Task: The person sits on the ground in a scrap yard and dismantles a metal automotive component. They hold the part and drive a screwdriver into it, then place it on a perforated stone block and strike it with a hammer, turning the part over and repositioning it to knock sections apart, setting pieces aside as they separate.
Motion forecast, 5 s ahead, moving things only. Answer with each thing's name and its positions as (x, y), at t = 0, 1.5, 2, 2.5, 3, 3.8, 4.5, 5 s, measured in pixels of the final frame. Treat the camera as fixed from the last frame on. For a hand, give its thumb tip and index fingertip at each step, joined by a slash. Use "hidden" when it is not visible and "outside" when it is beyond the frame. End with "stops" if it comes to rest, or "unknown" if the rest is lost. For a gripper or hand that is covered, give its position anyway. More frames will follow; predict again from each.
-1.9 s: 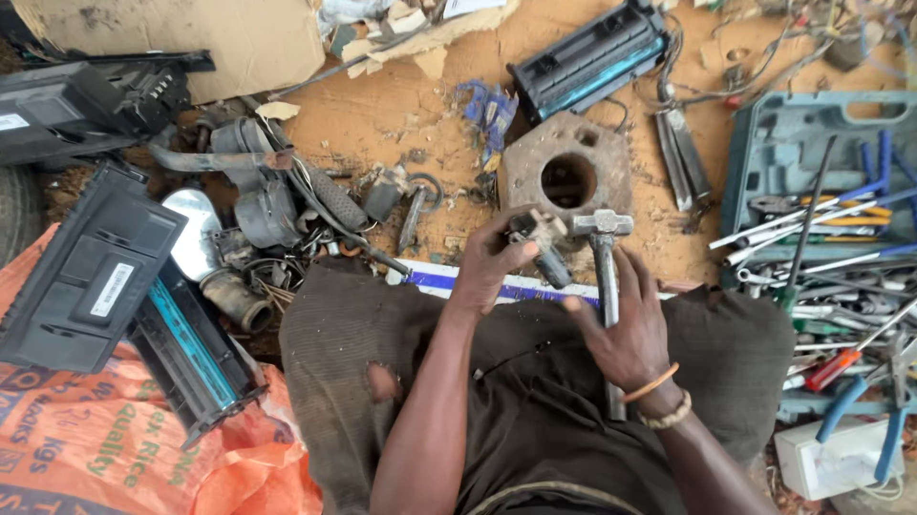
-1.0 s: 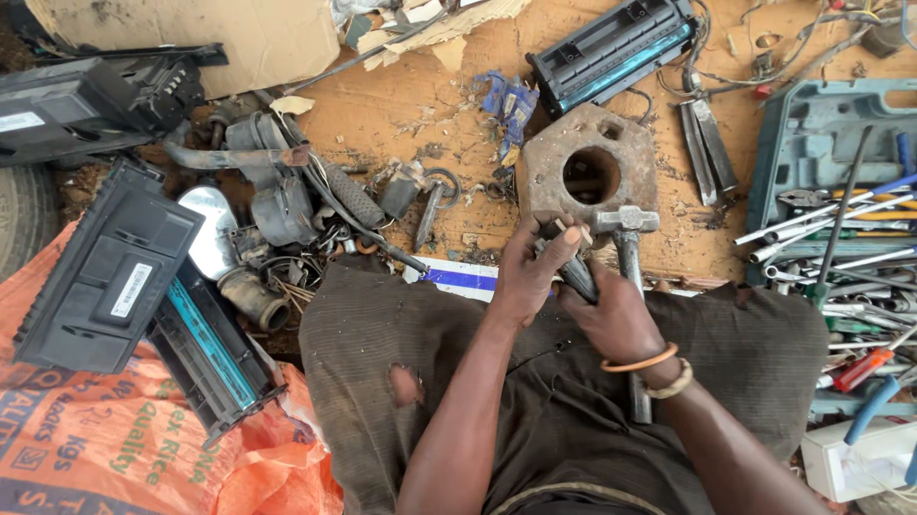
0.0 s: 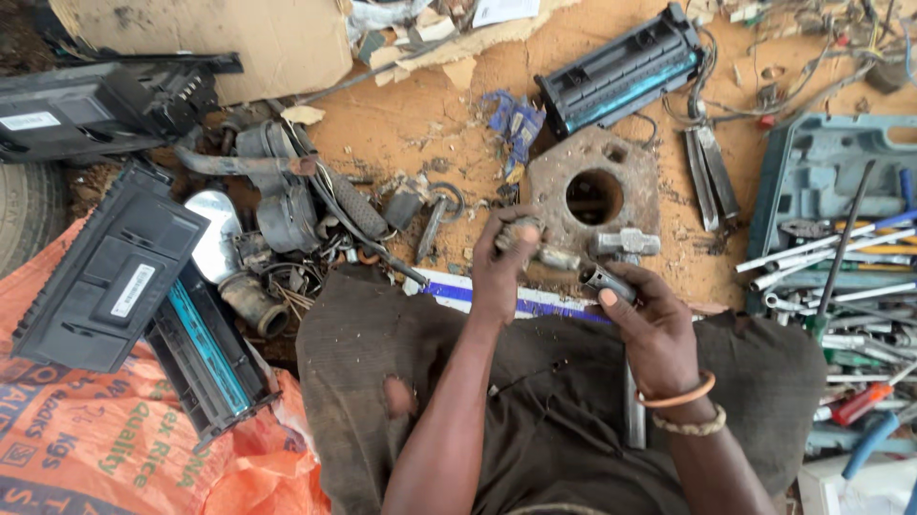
steel hammer: (630, 308) (620, 308) (616, 314) (632, 287) (749, 240) (590, 265) (674, 217) (672, 217)
metal automotive component: (533, 243) (524, 224) (524, 249) (525, 239) (529, 239) stops
left hand: (528, 232)/(534, 216) (523, 222)/(505, 196) (526, 271)/(520, 226) (530, 263)/(505, 209) (534, 261)/(506, 195) (542, 261)/(525, 215) (541, 264)/(521, 223) (544, 261)/(524, 225)
right hand: (612, 295)/(610, 272) (601, 331)/(633, 305) (611, 317)/(576, 325) (617, 324)/(628, 301) (670, 296)/(692, 273) (597, 293)/(611, 264) (665, 287)/(673, 279) (669, 287)/(673, 277)

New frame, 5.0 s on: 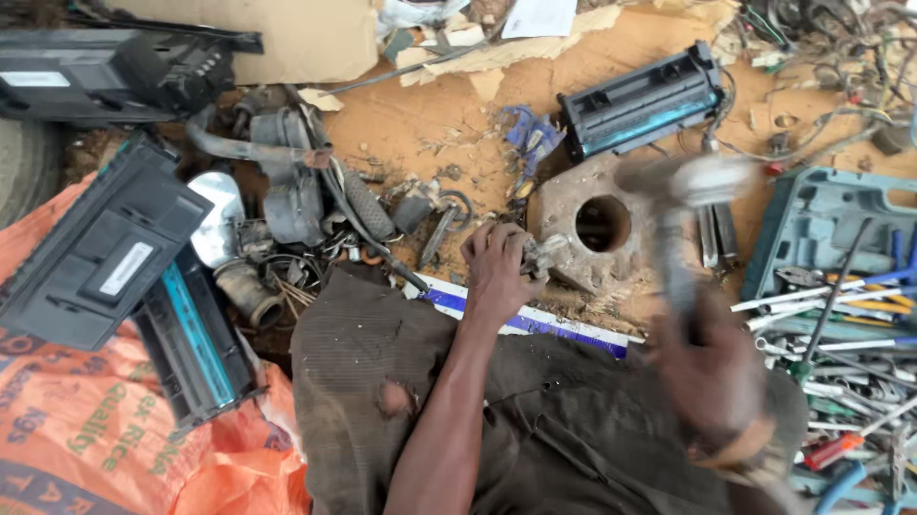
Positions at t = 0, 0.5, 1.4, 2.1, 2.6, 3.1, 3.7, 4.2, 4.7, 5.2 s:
steel hammer: (676, 250) (657, 275) (588, 286) (584, 278) (679, 264) (695, 259) (675, 274) (588, 280) (591, 262) (643, 273)
right hand: (668, 319)/(671, 310) (651, 333)/(664, 315) (589, 319)/(610, 300) (581, 310)/(596, 294) (656, 326)/(674, 285) (665, 314)/(683, 292) (644, 325)/(667, 296) (571, 306)/(591, 285) (577, 280)/(592, 260) (631, 327)/(654, 297)

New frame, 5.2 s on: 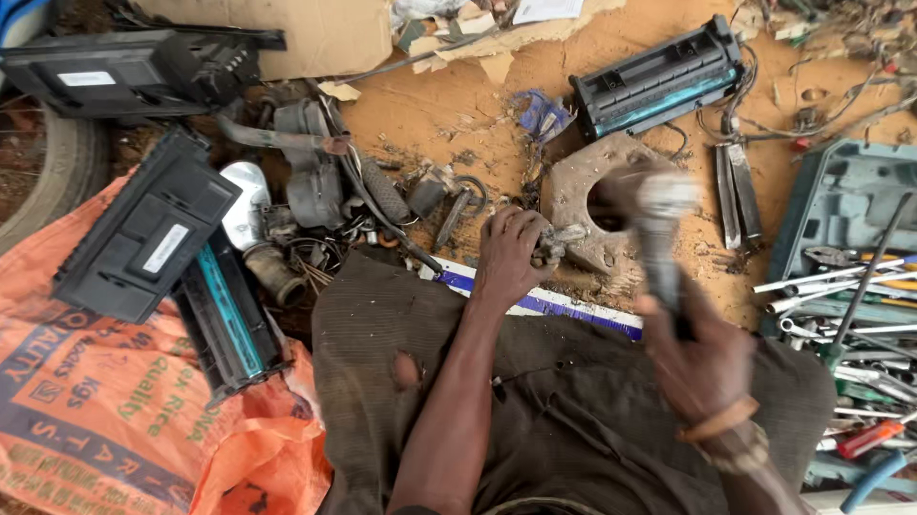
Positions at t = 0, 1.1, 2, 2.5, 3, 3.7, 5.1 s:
steel hammer: (659, 253) (667, 262) (597, 261) (695, 276) (803, 287) (610, 266) (871, 295)
left hand: (552, 272)/(543, 225) (559, 260)/(542, 213) (545, 232)/(543, 234) (547, 235)/(540, 232) stops
right hand: (647, 307)/(672, 278) (648, 314)/(667, 288) (589, 298)/(603, 279) (649, 305)/(660, 293) (681, 287)/(682, 294) (611, 302)/(623, 309) (755, 336)/(731, 322)

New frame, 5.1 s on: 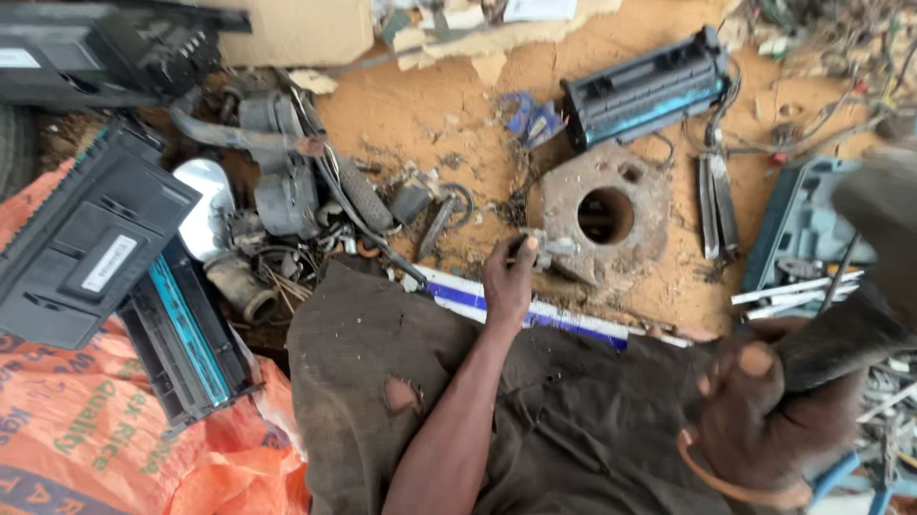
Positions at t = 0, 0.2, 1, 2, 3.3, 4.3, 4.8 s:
steel hammer: (860, 322) (594, 284) (640, 325) (640, 325) (584, 276) (626, 252) (616, 259)
metal automotive component: (540, 249) (537, 253) (487, 221) (507, 215) (530, 235) stops
left hand: (534, 242)/(528, 237) (530, 241)/(527, 238) (459, 217)/(465, 208) (490, 207)/(494, 214) (539, 258)/(513, 208) (547, 260)/(529, 204) (539, 261)/(526, 213)
right hand: (746, 357)/(720, 340) (611, 321)/(622, 316) (529, 299)/(535, 293) (682, 184)/(714, 122) (583, 316)/(606, 267) (620, 303)/(645, 266) (620, 310)/(643, 263)

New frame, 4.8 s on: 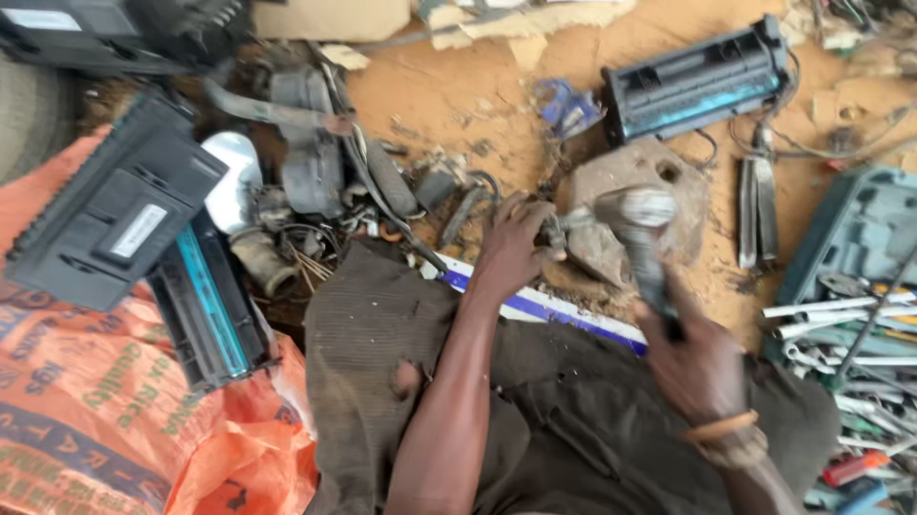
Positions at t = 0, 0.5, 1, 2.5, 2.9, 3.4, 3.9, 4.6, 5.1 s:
steel hammer: (645, 260) (630, 278) (671, 338) (695, 321) stops
metal automotive component: (559, 229) (566, 232) (585, 246) (572, 270) (478, 217) (355, 230) (435, 212) (515, 246) (508, 238)
small dark metal fragment: hidden hidden hidden (581, 297) (629, 325) (539, 308) hidden hidden hidden
small grey metal casing piece: hidden hidden hidden hidden hidden hidden hidden (556, 260) (601, 270)
left hand: (562, 256)/(553, 207) (558, 256)/(551, 206) (585, 269)/(580, 219) (572, 254)/(576, 251) (457, 206)/(468, 196) (307, 228)/(329, 203) (400, 201)/(417, 194) (492, 218)/(517, 221) (484, 199)/(511, 208)
right hand: (644, 314)/(672, 267) (630, 319)/(644, 291) (650, 313)/(678, 278) (582, 312)/(581, 278) (620, 301)/(618, 299) (517, 316)/(523, 307) (742, 115)/(830, 39) (575, 277)/(570, 265) (625, 284)/(612, 282)

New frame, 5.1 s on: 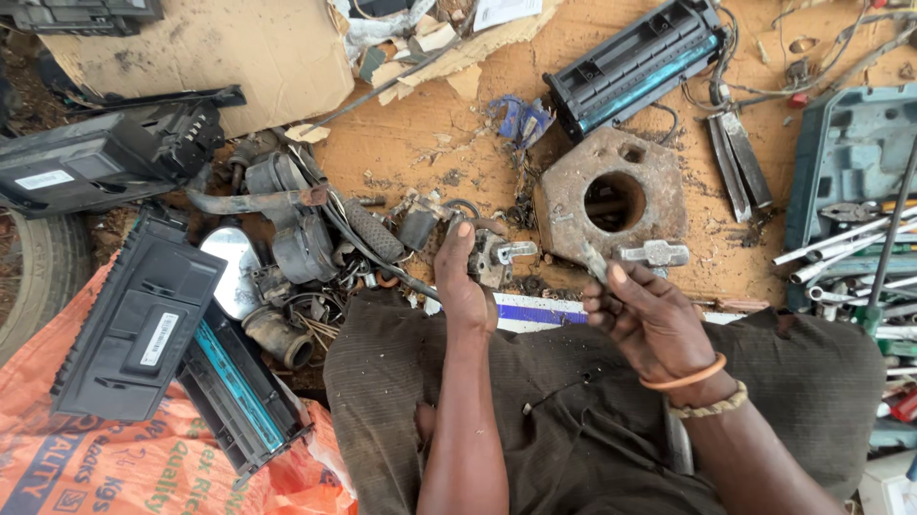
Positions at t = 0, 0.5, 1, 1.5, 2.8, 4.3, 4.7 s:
steel hammer: (659, 279) (659, 279) (659, 279) (665, 323) (642, 278) (615, 276) (650, 274)
metal automotive component: (496, 257) (502, 249) (520, 266) (542, 232) (537, 250) stops
left hand: (464, 227)/(492, 229) (466, 221)/(501, 233) (493, 232)/(523, 230) (565, 242)/(532, 212) (537, 267)/(526, 230) (534, 265)/(529, 228) (547, 262)/(528, 235)
right hand: (622, 271)/(610, 273) (748, 111)/(786, 101) (550, 284)/(550, 250) (646, 272)/(669, 244) (622, 323)/(654, 270) (614, 297)/(618, 245) (653, 311)/(673, 252)

